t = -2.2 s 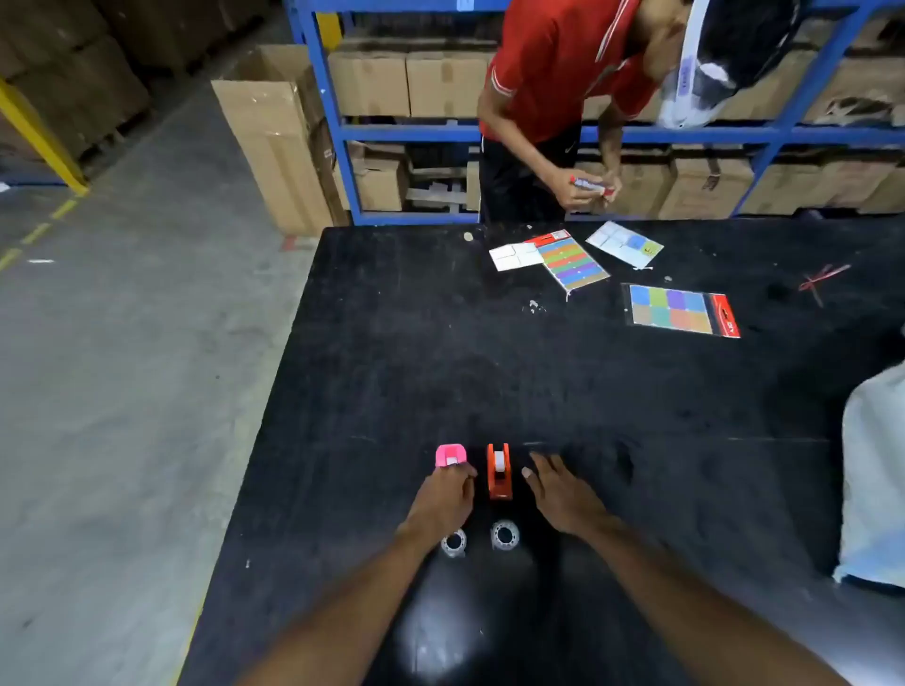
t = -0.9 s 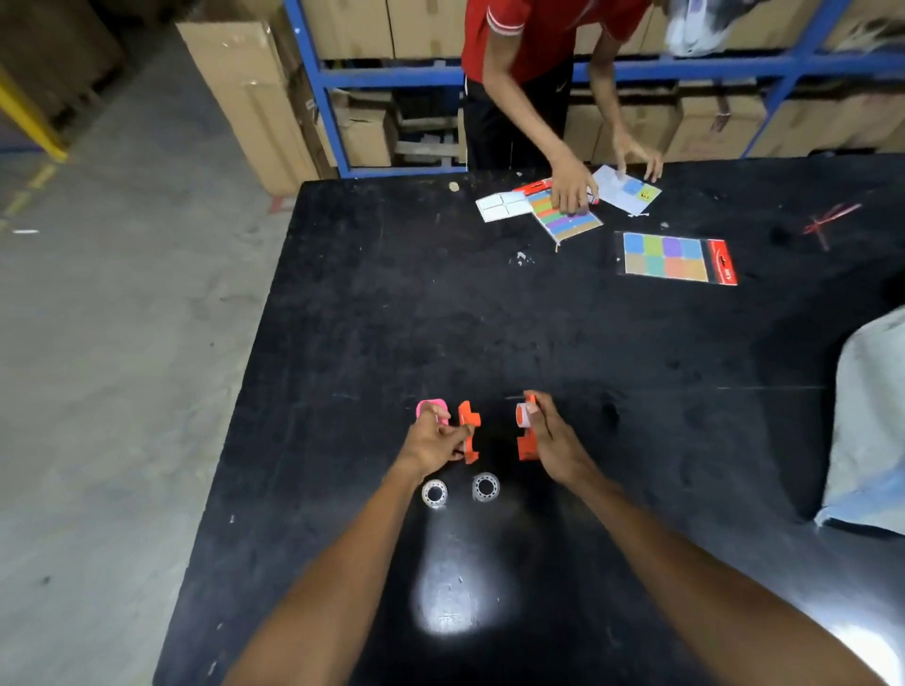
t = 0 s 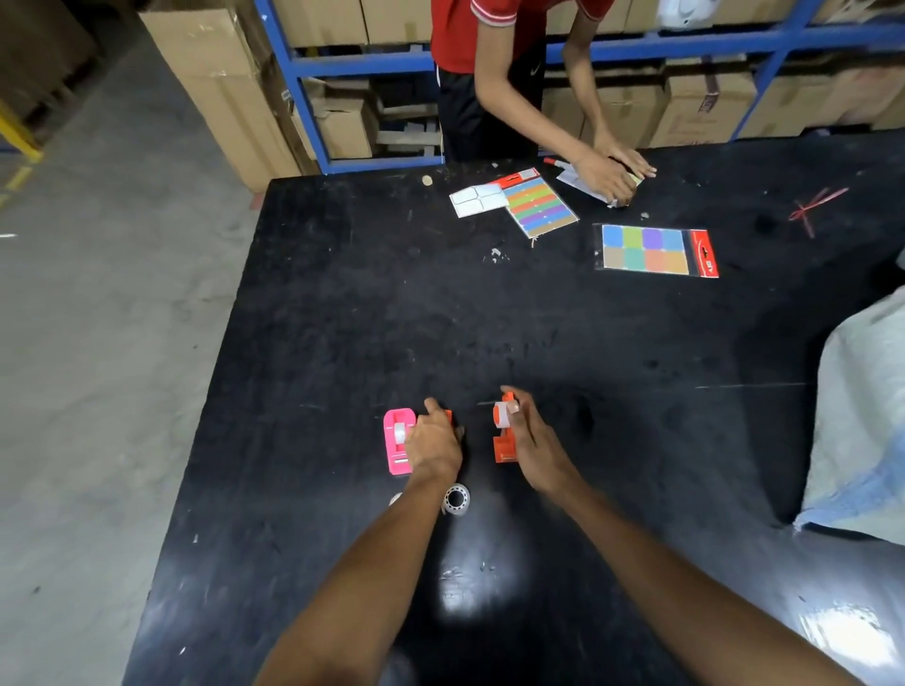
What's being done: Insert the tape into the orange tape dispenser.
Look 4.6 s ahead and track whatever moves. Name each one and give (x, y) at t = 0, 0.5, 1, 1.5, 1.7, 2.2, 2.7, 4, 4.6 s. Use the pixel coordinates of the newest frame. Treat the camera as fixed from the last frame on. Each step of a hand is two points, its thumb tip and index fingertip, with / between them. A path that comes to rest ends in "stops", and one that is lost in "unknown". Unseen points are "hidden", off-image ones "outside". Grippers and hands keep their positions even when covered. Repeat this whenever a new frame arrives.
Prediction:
orange tape dispenser half with hub: (506, 431) (499, 435) (537, 445) (548, 451) (548, 451) (524, 457) (495, 488) (484, 466) (485, 458)
orange tape dispenser side cover: (448, 419) (442, 430) (434, 445) stops
small whitish tape roll: (501, 414) (492, 416) (495, 461) (516, 476) (520, 487) (513, 491) stops
clear tape roll with patterned core: (455, 499) (455, 499) (455, 499) (455, 499) (455, 499) (458, 500) (472, 485) (473, 448) (479, 436)
left hand: (456, 425)/(430, 408) (495, 431)/(494, 410) (499, 470)/(494, 459) (510, 477)/(502, 457) (513, 491)/(507, 470) (466, 509)/(451, 468) (476, 502)/(471, 480) (476, 459)/(479, 429) (473, 453)/(480, 422)
right hand: (513, 402)/(500, 389) (506, 407)/(489, 391) (549, 420)/(537, 400) (556, 433)/(549, 408) (557, 434)/(549, 410) (526, 438)/(526, 420) (489, 473)/(486, 447) (484, 441)/(466, 434) (487, 431)/(465, 429)

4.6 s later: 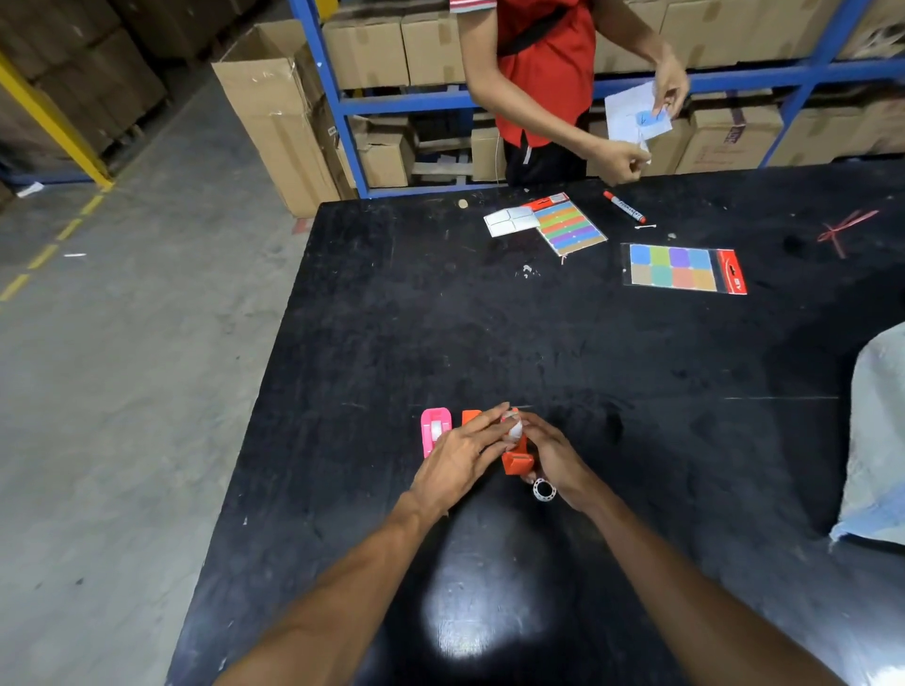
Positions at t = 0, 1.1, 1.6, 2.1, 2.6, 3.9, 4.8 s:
orange tape dispenser half with hub: (519, 450) (535, 409) (526, 418) (509, 418) (496, 414) (484, 408) (479, 404)
orange tape dispenser side cover: (471, 417) (505, 409) (504, 415) (487, 417) (475, 413) (466, 407) (461, 406)
clear tape roll with patterned core: (513, 429) (529, 395) (519, 401) (498, 399) (487, 395) (474, 386) (471, 391)
left hand: (509, 441)/(516, 414) (507, 412)/(499, 399) (508, 408)/(506, 393) (490, 409)/(489, 396) (479, 403)/(481, 393) (469, 394)/(483, 398) (464, 396)/(484, 403)
right hand: (522, 424)/(500, 422) (540, 392)/(531, 378) (528, 400)/(518, 382) (507, 397)/(495, 386) (492, 389)/(480, 383) (485, 399)/(486, 401) (488, 432)/(491, 440)

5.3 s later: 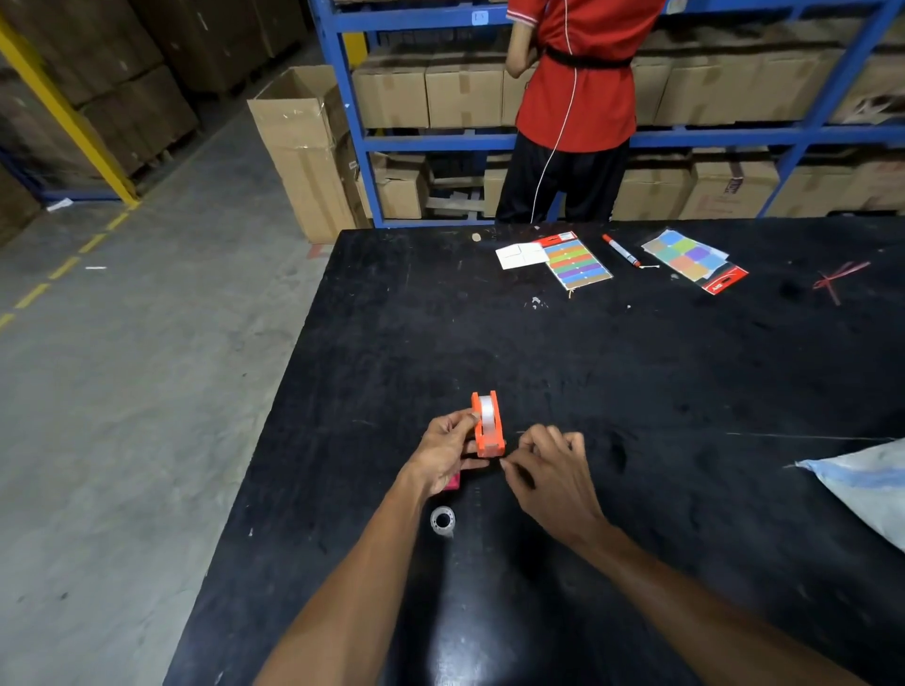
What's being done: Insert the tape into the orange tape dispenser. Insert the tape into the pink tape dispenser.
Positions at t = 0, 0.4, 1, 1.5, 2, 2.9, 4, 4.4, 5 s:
orange tape dispenser half with hub: (495, 427) (509, 439) (511, 461) (511, 462) (514, 450) stops
orange tape dispenser side cover: (478, 426) (492, 437) (498, 455) (499, 456) (491, 449) stops
clear tape roll with patterned core: (486, 413) (500, 427) (506, 449) stops
small whitish tape roll: hidden hidden (445, 445) (445, 445) (445, 445) (443, 447) (445, 443) (447, 458) (469, 515)
small clear plastic spindle: hidden hidden hidden hidden hidden hidden (445, 443) (433, 459) (417, 473)
left hand: (481, 414)/(491, 423) (493, 430)/(508, 428) (495, 457)/(504, 454) (491, 465)/(508, 459) (469, 452)/(484, 453) (441, 491)/(433, 430) (423, 482)/(426, 414) (429, 470)/(440, 456) (414, 479)/(415, 472)
right hand: (510, 459)/(515, 467) (521, 435)/(505, 434) (516, 457)/(509, 455) (516, 458)/(510, 453) (536, 450)/(528, 447) (450, 464)/(449, 439) (444, 453)/(445, 437) (448, 465)/(454, 463) (473, 520)/(479, 511)

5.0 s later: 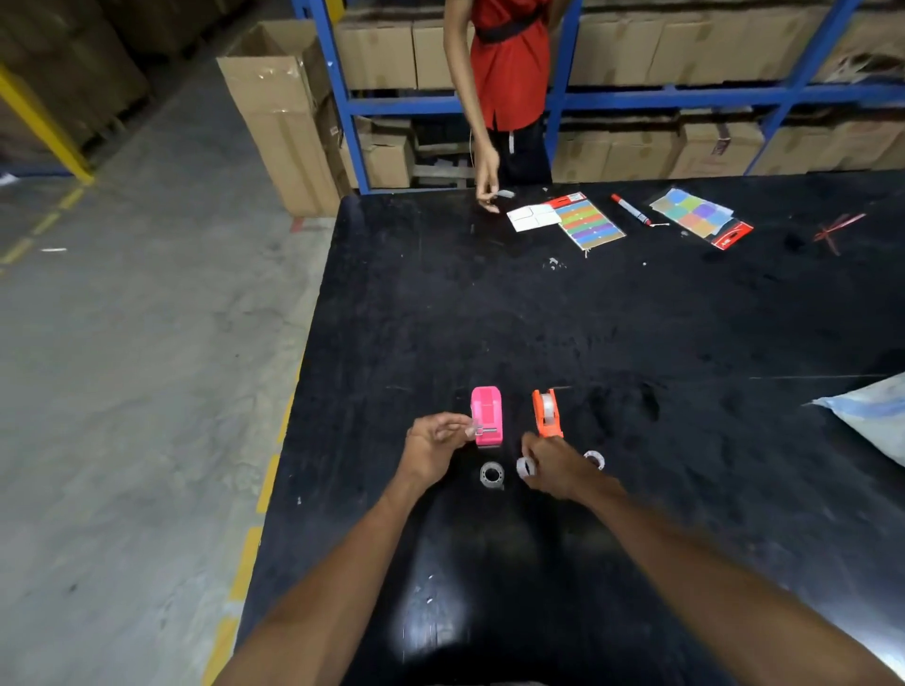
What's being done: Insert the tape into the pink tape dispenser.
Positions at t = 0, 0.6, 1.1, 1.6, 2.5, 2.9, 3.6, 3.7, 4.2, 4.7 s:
clear tape roll with patterned core: (492, 474) (491, 476) (489, 432) (488, 436) (486, 437) (488, 432) (488, 407) stops
small whitish tape roll: (525, 467) (530, 482) (534, 494) stops
left hand: (470, 435)/(470, 429) (460, 442)/(459, 437) (461, 442)/(462, 438) (478, 441)/(479, 435) (480, 443)/(477, 438) (479, 436)/(477, 433) (478, 416)/(475, 388) stops
right hand: (530, 471)/(536, 462) (492, 495)/(502, 449) (487, 454)/(494, 429) (484, 453)/(485, 429) (484, 450)/(483, 432) (484, 442)/(485, 418) (487, 412)/(484, 397) (488, 412)/(485, 398) (489, 405)/(484, 393) (491, 404)/(490, 404)

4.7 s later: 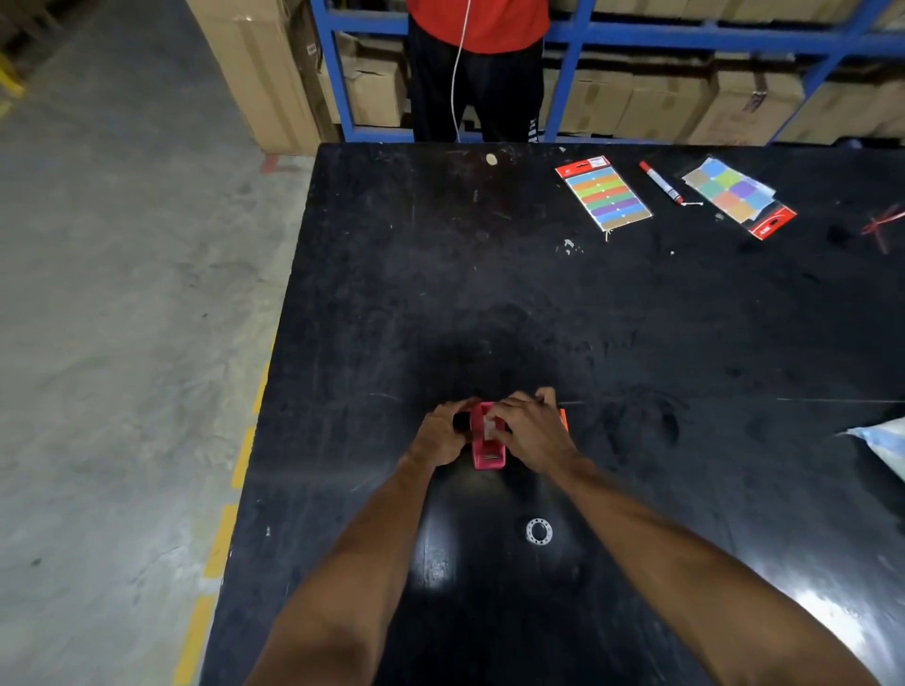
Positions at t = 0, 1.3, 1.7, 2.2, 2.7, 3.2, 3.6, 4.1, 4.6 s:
small whitish tape roll: (604, 495) (604, 495) (604, 495) (604, 495) (600, 496) (596, 477) (476, 438) (439, 439) (437, 437)
small whitish tape roll: (539, 530) (539, 530) (539, 530) (539, 530) (539, 529) (510, 495) (407, 437) stops
left hand: (474, 438)/(477, 401) (474, 437)/(480, 402) (477, 435)/(480, 399) (464, 434)/(466, 395) (553, 544)/(552, 498) (519, 508)/(520, 489) (413, 455)/(409, 431) (406, 453)/(409, 425) (410, 460)/(407, 416)
right hand: (495, 429)/(493, 427) (502, 475)/(496, 465) (512, 499)/(506, 480) (520, 501)/(524, 495) (599, 526)/(605, 486) (598, 493)/(598, 468) (485, 463)/(484, 437) (454, 447)/(443, 434) (450, 457)/(439, 415)

